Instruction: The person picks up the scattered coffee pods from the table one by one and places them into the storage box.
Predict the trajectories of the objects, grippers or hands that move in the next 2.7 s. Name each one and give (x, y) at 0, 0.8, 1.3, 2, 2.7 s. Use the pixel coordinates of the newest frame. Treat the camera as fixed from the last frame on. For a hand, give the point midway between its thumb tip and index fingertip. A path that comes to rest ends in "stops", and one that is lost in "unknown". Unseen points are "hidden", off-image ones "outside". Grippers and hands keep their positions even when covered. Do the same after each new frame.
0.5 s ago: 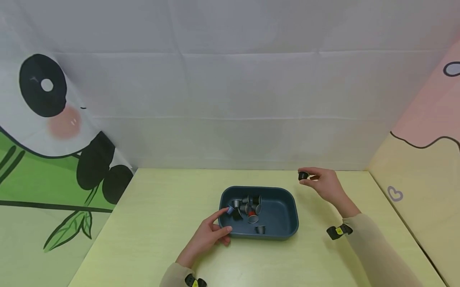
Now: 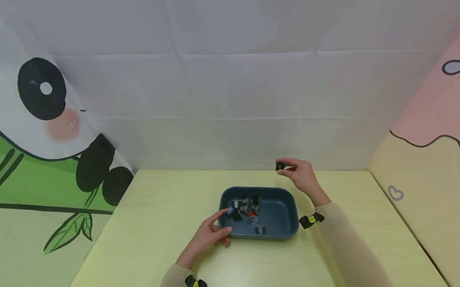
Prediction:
black coffee pod: (280, 166) (261, 177) (250, 197) (253, 207) (255, 209)
right hand: (271, 166) (254, 176) (242, 197) (245, 209) (243, 197)

